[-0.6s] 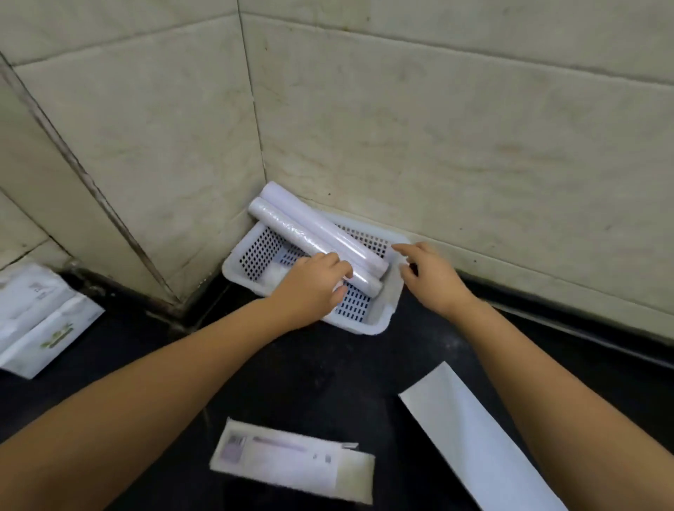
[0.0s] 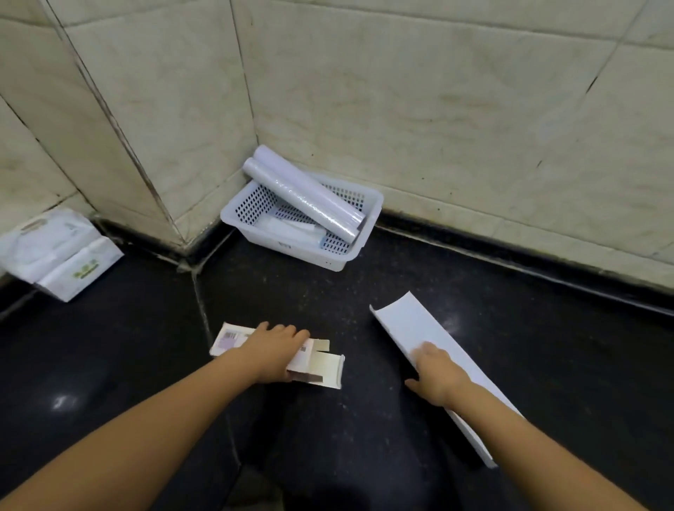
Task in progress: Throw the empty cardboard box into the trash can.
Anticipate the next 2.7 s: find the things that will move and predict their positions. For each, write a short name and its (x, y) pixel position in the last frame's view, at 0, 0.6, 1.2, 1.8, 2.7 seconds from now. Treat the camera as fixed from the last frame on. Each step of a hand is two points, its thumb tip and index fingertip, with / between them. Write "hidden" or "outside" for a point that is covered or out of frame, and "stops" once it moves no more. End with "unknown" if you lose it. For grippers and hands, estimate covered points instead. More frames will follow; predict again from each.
small lilac cardboard box: (274, 353) (411, 336) outside hidden hidden
white printed packaging sleeve: (444, 371) (463, 339) outside hidden hidden
left hand: (297, 377)/(308, 333) (418, 290)/(426, 281) (568, 427)/(574, 412) unknown
right hand: (407, 376)/(415, 358) (447, 296)/(425, 302) (590, 463)/(603, 450) unknown

